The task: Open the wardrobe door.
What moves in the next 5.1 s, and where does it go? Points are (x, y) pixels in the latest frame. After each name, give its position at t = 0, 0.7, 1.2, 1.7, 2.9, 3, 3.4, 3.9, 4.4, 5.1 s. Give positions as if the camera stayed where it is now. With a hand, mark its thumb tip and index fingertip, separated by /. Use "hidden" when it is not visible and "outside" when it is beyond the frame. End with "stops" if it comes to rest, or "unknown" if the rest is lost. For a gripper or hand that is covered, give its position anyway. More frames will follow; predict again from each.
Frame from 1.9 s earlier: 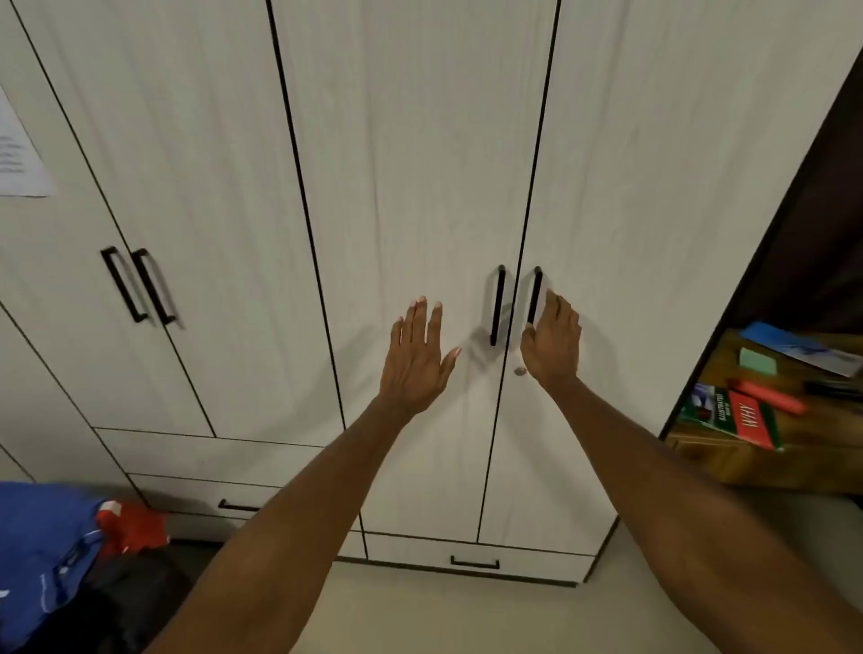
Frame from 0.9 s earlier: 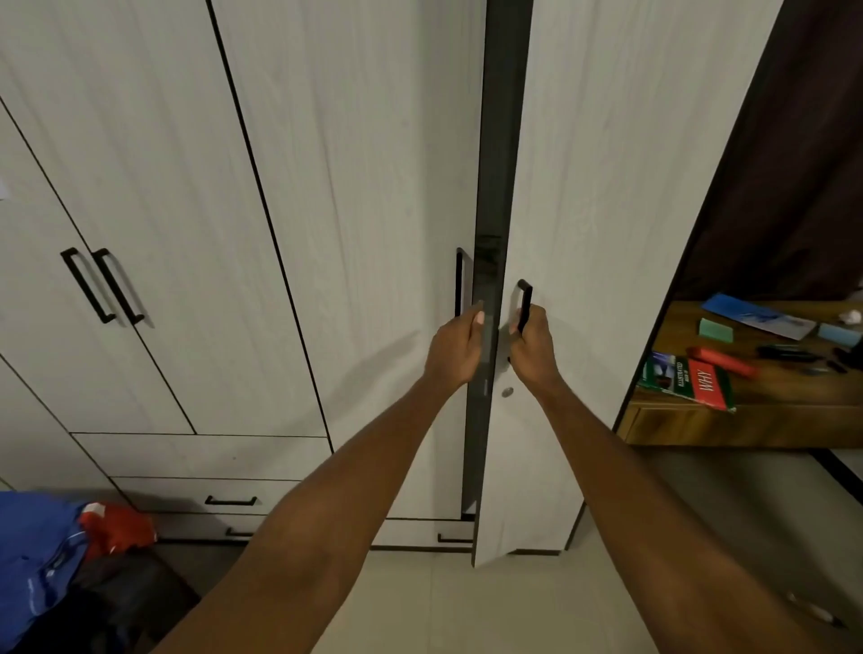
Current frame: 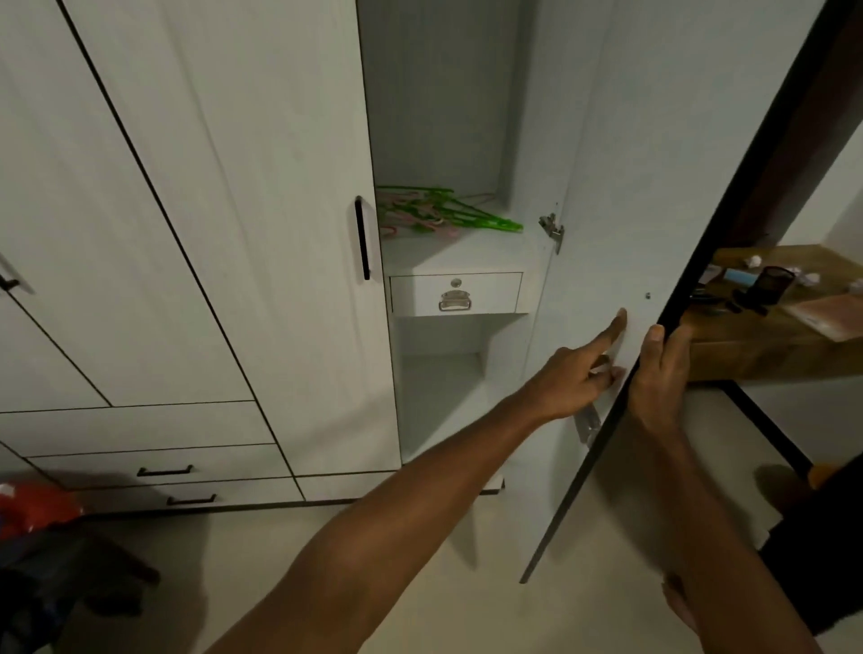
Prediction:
wardrobe door with keyhole: (634, 236) (681, 247) (685, 247) (571, 316) (571, 316) (571, 316) (571, 316) hidden hidden hidden
plain light wood wardrobe door: (263, 202) (263, 202) (263, 202) (263, 202) (271, 163) (273, 164) (252, 197) (95, 232) (43, 227) (35, 212)
left hand: (622, 373)/(622, 312) (676, 389)/(687, 312) (681, 386)/(700, 309) (598, 374)/(591, 317) (368, 228)/(365, 235) (368, 232)/(365, 239) (318, 280)/(323, 288) (110, 346)/(148, 347) outside outside
right hand: (666, 327)/(657, 319) (711, 312)/(746, 287) (715, 309)/(745, 288) (661, 364)/(703, 337) (375, 225)/(366, 249) (376, 230)/(368, 253) (342, 282)/(328, 273) (152, 356)/(155, 305) (7, 378)/(39, 310) outside/(3, 314)

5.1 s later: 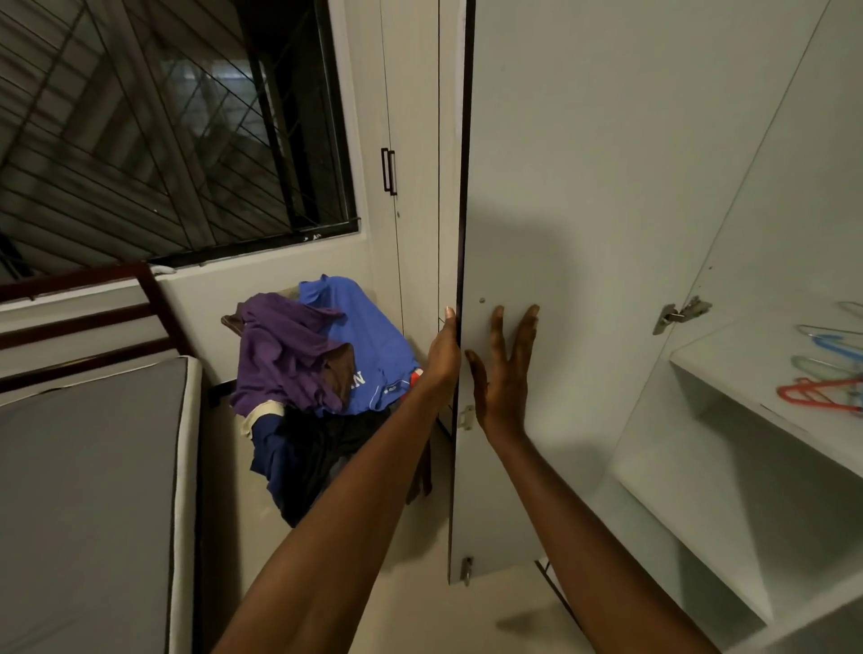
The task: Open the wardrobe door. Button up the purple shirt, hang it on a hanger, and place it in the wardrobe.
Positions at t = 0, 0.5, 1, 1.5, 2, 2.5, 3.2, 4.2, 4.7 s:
plain light wood wardrobe door: (587, 249) (593, 239) (534, 497) stops
purple short-sleeved shirt: (287, 355) (287, 355) (287, 355) (287, 355) (287, 355) (287, 355) (283, 352) (269, 369) (266, 407)
left hand: (454, 308)/(462, 326) (450, 323)/(463, 337) (378, 366)/(387, 369) (243, 430)/(232, 421) (226, 403)/(212, 396) (237, 370)/(229, 367) (237, 331)/(230, 339) (246, 311)/(251, 328) (202, 377)/(208, 380)
right hand: (471, 348)/(508, 313) (474, 355)/(510, 319) (425, 389)/(460, 355) (327, 434)/(342, 394) (291, 395)/(307, 370) (291, 373)/(306, 356) (256, 323)/(269, 320) (253, 347)/(251, 348) (244, 337)/(230, 329)

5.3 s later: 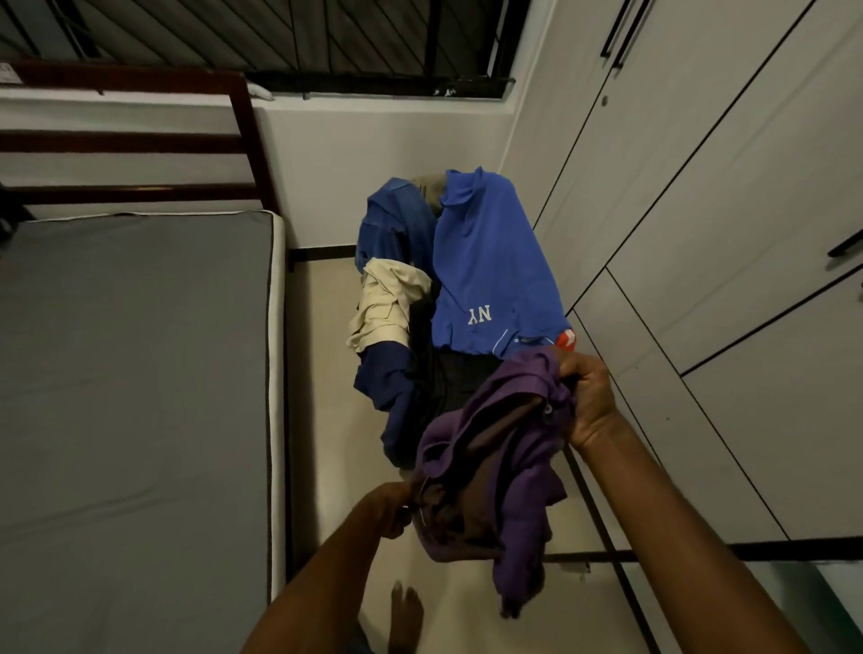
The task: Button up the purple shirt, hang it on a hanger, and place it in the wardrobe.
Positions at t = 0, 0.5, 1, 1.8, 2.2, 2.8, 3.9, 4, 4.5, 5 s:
purple short-sleeved shirt: (492, 465) (419, 536) (304, 585) outside outside (125, 598) (116, 609) (116, 609) (126, 601) (117, 604)
left hand: (419, 496)/(414, 506) (382, 489)/(390, 479) (269, 578)/(265, 610) outside outside outside outside outside (102, 632)/(99, 635) (99, 621)/(106, 624)
right hand: (548, 365)/(553, 370) (479, 508)/(452, 452) (331, 575)/(352, 543) (143, 562)/(153, 562) outside/(3, 478) (204, 542)/(227, 524) (158, 578)/(169, 570) (128, 591)/(139, 586) (129, 599)/(127, 591) (113, 608)/(123, 597)

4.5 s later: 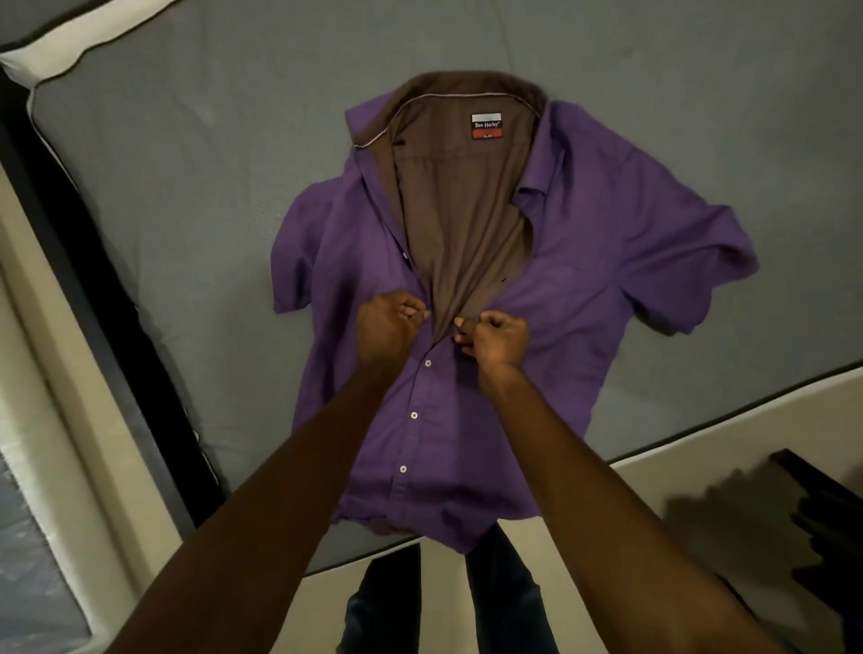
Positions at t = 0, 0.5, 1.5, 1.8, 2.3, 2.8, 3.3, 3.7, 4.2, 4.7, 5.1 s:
left hand: (422, 316)/(419, 313) (438, 321)/(434, 321) (431, 321)/(436, 312) (445, 323)/(438, 316) (441, 319)/(439, 311) (434, 273)/(422, 258) (453, 261)/(444, 261) (449, 274)/(446, 270) (447, 278)/(451, 271) (449, 275)/(450, 266) (466, 270)/(456, 268)
right hand: (460, 324)/(474, 327) (452, 321)/(468, 333) (452, 333)/(444, 326) (447, 327)/(447, 329) (456, 328)/(455, 324) (476, 277)/(483, 289) (476, 271)/(495, 275) (467, 277)/(481, 271) (464, 280)/(468, 274) (464, 282)/(460, 272) (466, 289)/(464, 272)

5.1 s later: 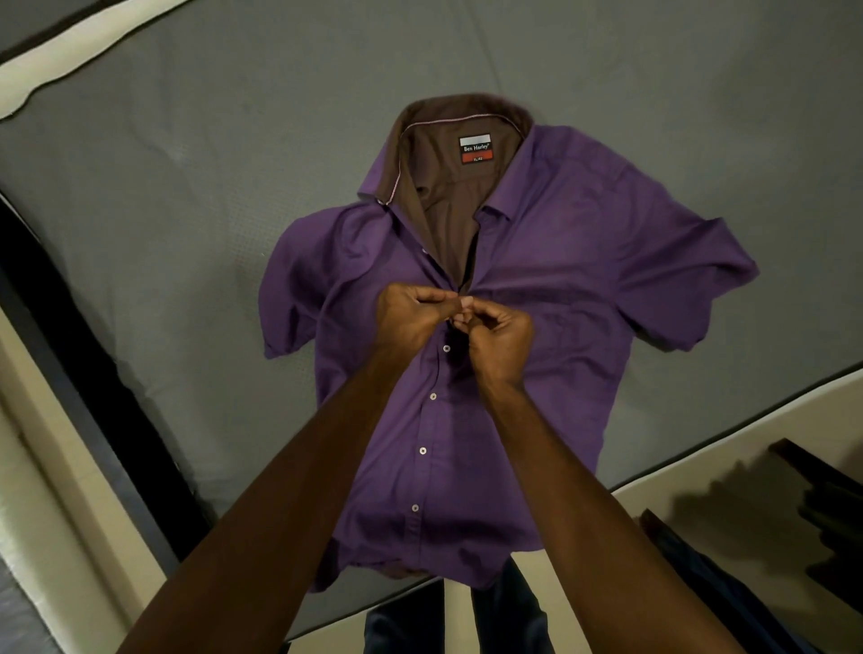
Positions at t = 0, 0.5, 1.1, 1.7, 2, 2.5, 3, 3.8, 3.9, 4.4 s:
left hand: (467, 301)/(455, 299) (455, 306)/(451, 295) (455, 310)/(445, 294) (445, 253)/(441, 251) (460, 237)/(446, 238) (464, 235)/(463, 232) (452, 258)/(450, 253) (450, 264)/(449, 257) (448, 268)/(450, 259) (463, 269)/(454, 262)
right hand: (467, 320)/(464, 303) (460, 317)/(468, 306) (473, 322)/(473, 305) (475, 264)/(481, 258) (483, 269)/(497, 266) (501, 261)/(505, 264) (469, 258)/(476, 259) (469, 271)/(465, 264) (466, 270)/(466, 268) (464, 276)/(468, 274)

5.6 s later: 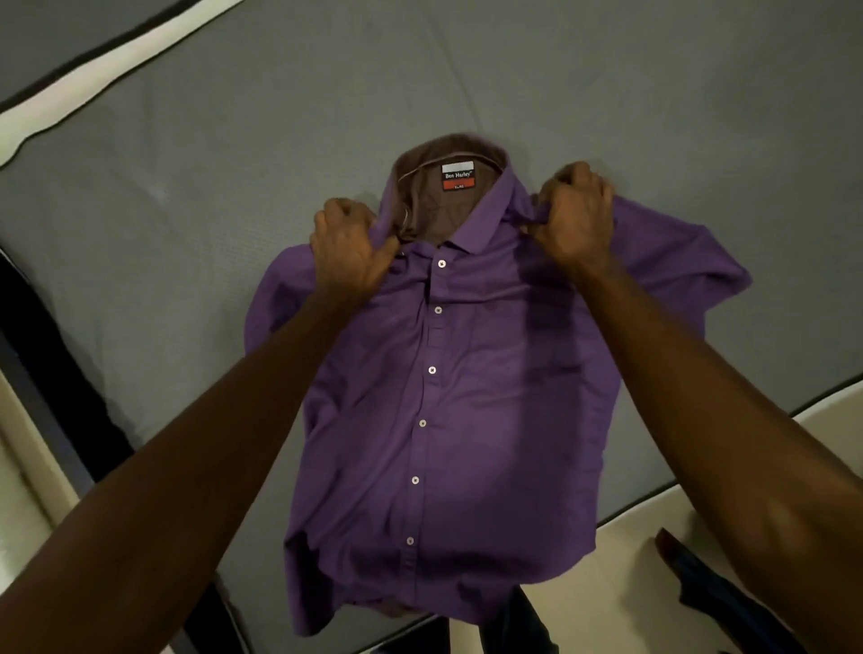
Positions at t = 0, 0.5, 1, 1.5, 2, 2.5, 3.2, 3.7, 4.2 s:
purple short-sleeved shirt: (452, 384) (484, 432) outside hidden hidden hidden hidden hidden hidden
left hand: (395, 238)/(366, 236) (435, 230)/(415, 266) outside/(835, 315) unknown
right hand: (531, 232)/(546, 206) (691, 313)/(713, 311) outside unknown

